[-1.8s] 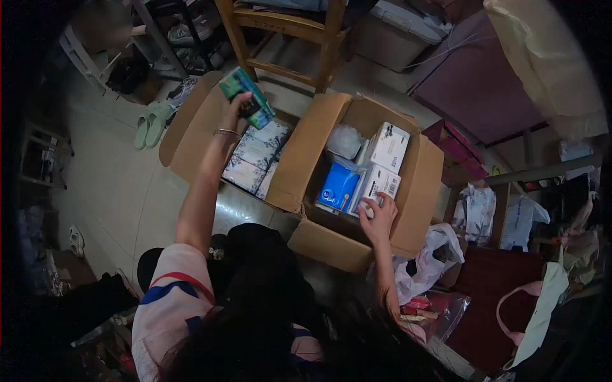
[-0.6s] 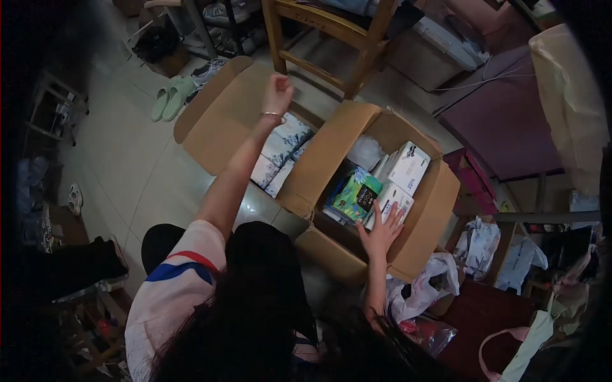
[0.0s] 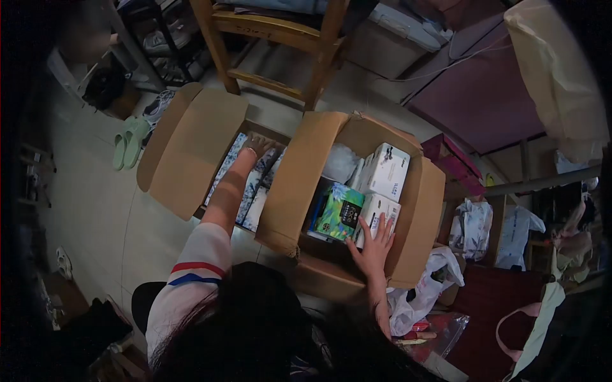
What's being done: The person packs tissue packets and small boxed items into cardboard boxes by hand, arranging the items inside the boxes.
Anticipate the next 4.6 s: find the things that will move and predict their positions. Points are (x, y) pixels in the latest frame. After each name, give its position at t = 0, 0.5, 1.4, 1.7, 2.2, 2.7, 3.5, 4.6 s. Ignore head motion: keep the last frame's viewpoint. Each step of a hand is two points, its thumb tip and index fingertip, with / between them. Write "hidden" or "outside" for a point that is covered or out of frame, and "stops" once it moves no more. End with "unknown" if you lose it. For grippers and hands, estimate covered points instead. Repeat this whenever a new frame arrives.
blue floral tissue pack: (253, 151) (254, 160) (363, 240) (368, 260) (367, 266) (350, 255) hidden (340, 261)
left hand: (263, 152)/(272, 143) (245, 168)/(262, 144) (335, 251)/(357, 209) (347, 270)/(364, 236) (374, 267)/(355, 242) (340, 263)/(332, 255) (229, 198)/(237, 187) (235, 190)/(246, 169)
right hand: (350, 240)/(364, 218) (351, 239)/(363, 218) (404, 239)/(401, 226) (376, 275)/(387, 252) (372, 281)/(381, 260) (355, 269)/(357, 268) (314, 260)/(314, 271) (342, 260)/(350, 258)

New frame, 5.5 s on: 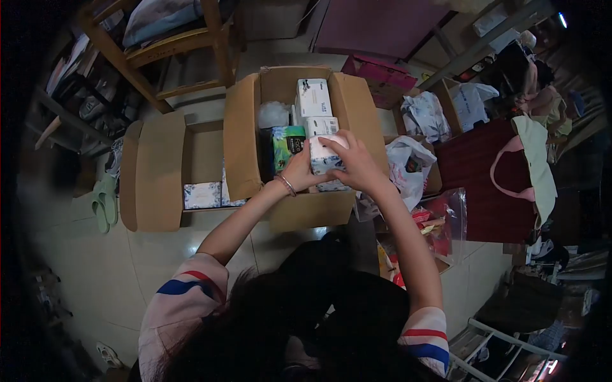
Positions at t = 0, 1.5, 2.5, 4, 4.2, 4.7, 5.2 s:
blue floral tissue pack: (328, 154) (319, 178) (325, 177) (327, 176) (329, 175) stops
blue floral tissue pack: (229, 190) (225, 193) (244, 203) (292, 183) (291, 183) (285, 178) (295, 181)
left hand: (333, 178)/(315, 141) (224, 176)/(213, 165) (240, 190)/(230, 184) (281, 192)/(290, 171) (285, 196)/(296, 170) (280, 181)/(299, 161) (290, 188)/(304, 167)
right hand: (335, 173)/(324, 139) (318, 180)/(312, 164) (319, 179)/(317, 165) (321, 181)/(319, 159) unknown

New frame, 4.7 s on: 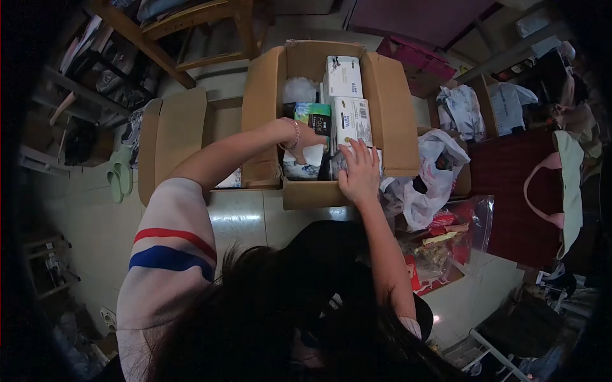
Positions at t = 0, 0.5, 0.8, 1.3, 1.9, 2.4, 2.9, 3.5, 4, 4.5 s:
blue floral tissue pack: (303, 161) (314, 166) (300, 154) (315, 158) (339, 141) (333, 136) (319, 145) (306, 159) (303, 171) (304, 169)
left hand: (298, 164)/(322, 143) (310, 172)/(327, 150) (292, 153)/(316, 129) (317, 160)/(331, 126) (315, 160)/(324, 155) (320, 167)/(324, 162) (319, 163)/(322, 158) (307, 153)/(309, 147) (305, 161)/(306, 155) (279, 96)/(291, 86)
right hand: (345, 169)/(344, 146) (345, 169)/(345, 147) (345, 169)/(345, 146) (326, 164)/(330, 130) (358, 169)/(364, 118) (351, 161)/(364, 113) (336, 164)/(341, 123) (318, 170)/(306, 142) (302, 173)/(302, 167) (301, 171)/(308, 162)

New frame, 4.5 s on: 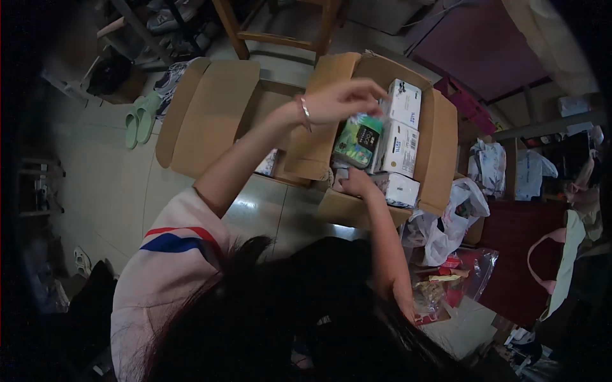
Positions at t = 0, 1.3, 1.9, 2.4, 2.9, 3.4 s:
blue floral tissue pack: (265, 162) (258, 170) (337, 96) (368, 178) stops
left hand: (373, 106)/(385, 102) (262, 183)/(270, 155) (340, 129)/(322, 74) (349, 141)/(355, 126) (298, 147)/(292, 137) (312, 148)/(308, 147)
right hand: (340, 180)/(347, 173) (339, 184)/(343, 189) (433, 143)/(433, 132) (354, 183)/(364, 170) (354, 176)/(361, 157) (355, 173)/(363, 156)

